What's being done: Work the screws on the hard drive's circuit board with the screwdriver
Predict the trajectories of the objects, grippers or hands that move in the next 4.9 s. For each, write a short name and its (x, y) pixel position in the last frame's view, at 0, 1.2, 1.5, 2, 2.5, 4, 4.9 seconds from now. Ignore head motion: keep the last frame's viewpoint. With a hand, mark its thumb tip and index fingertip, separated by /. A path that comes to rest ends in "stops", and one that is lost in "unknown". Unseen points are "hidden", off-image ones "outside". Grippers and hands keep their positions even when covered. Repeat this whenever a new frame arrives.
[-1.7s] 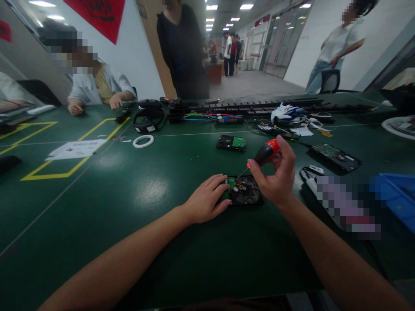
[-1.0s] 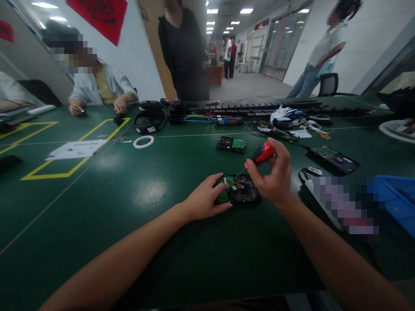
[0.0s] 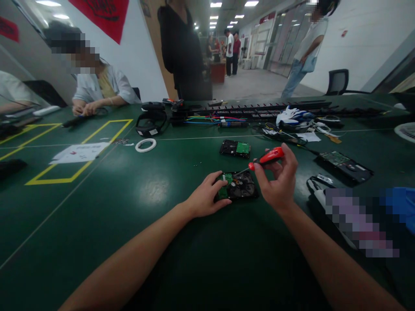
red and black screwdriver: (265, 159) (261, 162) (260, 161) (264, 159) (252, 143) (248, 138) (242, 138)
black hard drive with green circuit board: (237, 186) (235, 183) (235, 183) (237, 184) (237, 184) (236, 181) (235, 177)
left hand: (229, 202)/(228, 183) (225, 200)/(227, 179) (227, 200)/(228, 178) (227, 201)/(228, 180) (228, 199)/(229, 180) (228, 197)/(229, 177) (230, 193)/(227, 176)
right hand: (255, 168)/(283, 145) (252, 172)/(279, 149) (255, 171)/(277, 148) (259, 167)/(278, 144) (254, 146)/(253, 128) (251, 143)/(248, 131) (237, 122)/(237, 135)

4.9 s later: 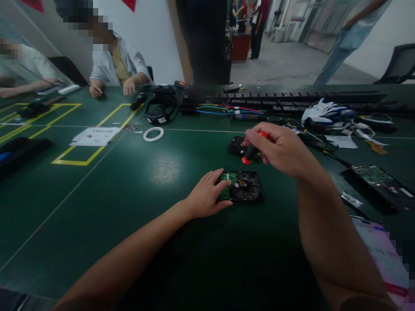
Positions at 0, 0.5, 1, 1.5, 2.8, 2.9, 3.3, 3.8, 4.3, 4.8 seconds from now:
left hand: (231, 204)/(231, 183) (231, 204)/(231, 183) (231, 204)/(231, 183) (230, 205)/(230, 183) (227, 192)/(229, 176) stops
right hand: (248, 132)/(247, 145) (258, 133)/(246, 144) (253, 135)/(245, 146) (260, 135)/(252, 149) (257, 131)/(246, 138) (258, 129)/(248, 139) (257, 129)/(247, 136) (255, 131)/(248, 141) (257, 132)/(247, 144) (259, 128)/(253, 142)

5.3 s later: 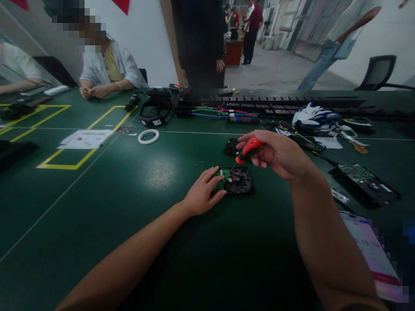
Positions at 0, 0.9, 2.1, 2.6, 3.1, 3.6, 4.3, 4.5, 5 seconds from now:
right hand: (253, 132)/(241, 141) (249, 134)/(240, 139) (254, 124)/(241, 140) (252, 131)/(242, 135) (252, 134)/(253, 141) (252, 132)/(241, 140) (250, 135)/(249, 141) (250, 135)/(248, 139) (251, 133)/(240, 141)

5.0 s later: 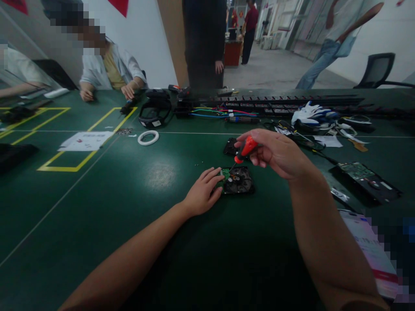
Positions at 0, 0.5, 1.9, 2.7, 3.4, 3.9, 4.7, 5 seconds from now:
red and black screwdriver: (244, 151) (243, 151) (242, 144) (239, 144) (241, 144) (240, 144) (241, 145) (237, 145)
left hand: (221, 189)/(226, 177) (221, 189)/(225, 177) (227, 194)/(225, 175) stops
right hand: (249, 132)/(239, 141) (249, 133)/(242, 138) (241, 143)/(242, 126) (244, 143)/(240, 124) (246, 137)/(245, 124) (250, 139)/(247, 128) (247, 138)/(246, 129) (245, 140)/(242, 132)

